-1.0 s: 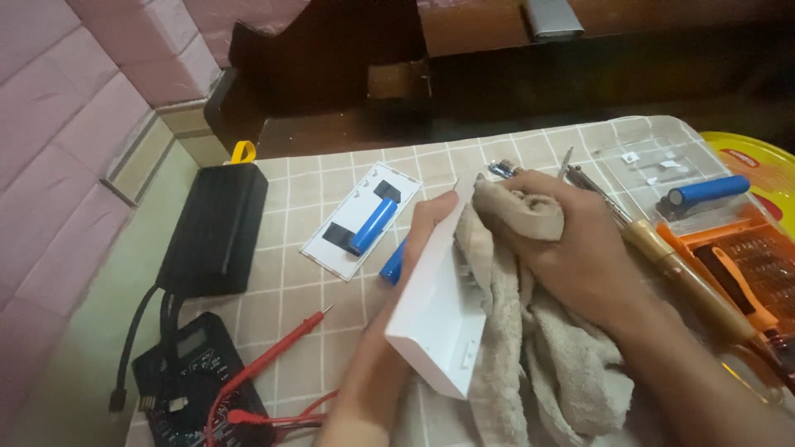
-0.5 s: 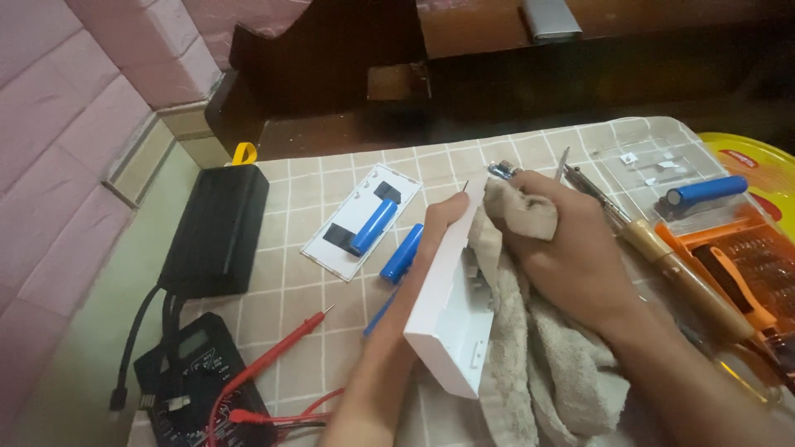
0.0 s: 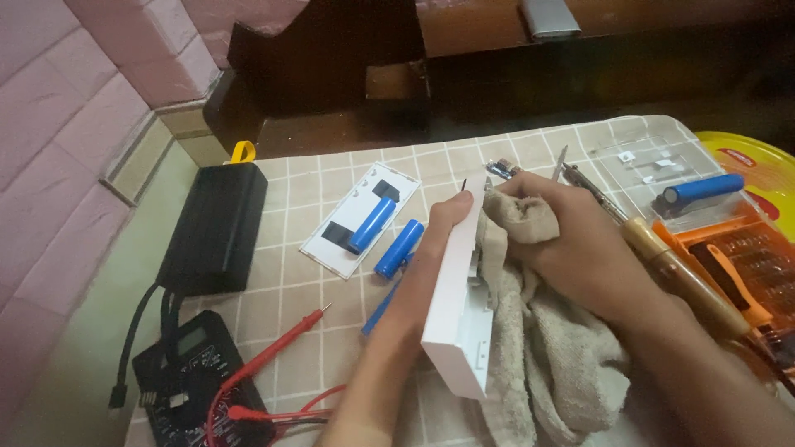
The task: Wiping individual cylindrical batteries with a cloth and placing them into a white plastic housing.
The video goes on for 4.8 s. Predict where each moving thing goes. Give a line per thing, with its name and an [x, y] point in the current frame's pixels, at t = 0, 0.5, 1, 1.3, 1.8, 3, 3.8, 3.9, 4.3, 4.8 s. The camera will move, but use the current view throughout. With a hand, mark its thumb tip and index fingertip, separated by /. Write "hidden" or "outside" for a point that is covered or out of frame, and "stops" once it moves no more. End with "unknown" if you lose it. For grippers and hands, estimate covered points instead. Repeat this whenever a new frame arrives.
white plastic housing: [460, 296] [448, 300] [457, 297] [443, 289] [436, 296] [434, 290] [443, 288] [444, 289] [437, 293] [436, 293]
left hand: [406, 205]/[430, 216] [405, 217]/[429, 226] [414, 230]/[436, 238] [416, 233]/[437, 240] [421, 231]/[440, 238] [423, 234]/[440, 240] [423, 236]/[439, 240] [422, 236]/[438, 240] [423, 237]/[438, 240] [437, 228]/[453, 232]
right hand: [499, 242]/[495, 221] [499, 218]/[497, 223] [503, 217]/[496, 219] [508, 237]/[479, 223] [503, 240]/[485, 203] [494, 236]/[483, 209] [508, 241]/[483, 217] [517, 250]/[484, 202] [501, 246]/[488, 226] [511, 226]/[494, 238]

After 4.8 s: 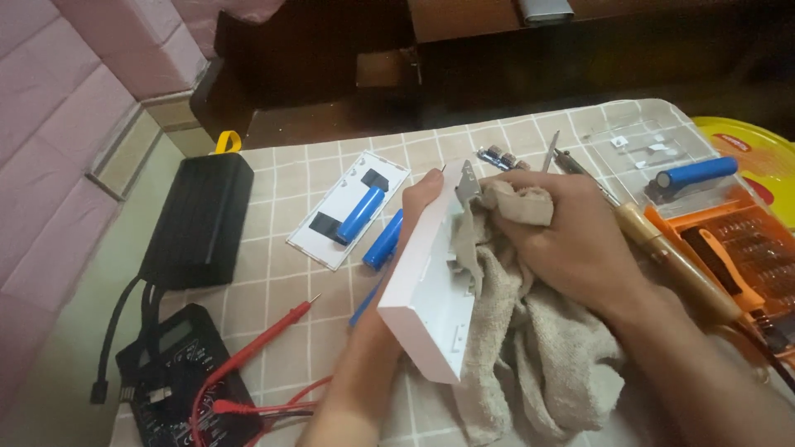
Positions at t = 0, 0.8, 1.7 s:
white plastic housing: [426, 281] [453, 293] [431, 289]
left hand: [426, 214]/[442, 218] [460, 186]/[477, 205] [469, 187]/[481, 230]
right hand: [497, 209]/[480, 222] [478, 212]/[492, 217] [468, 215]/[485, 213]

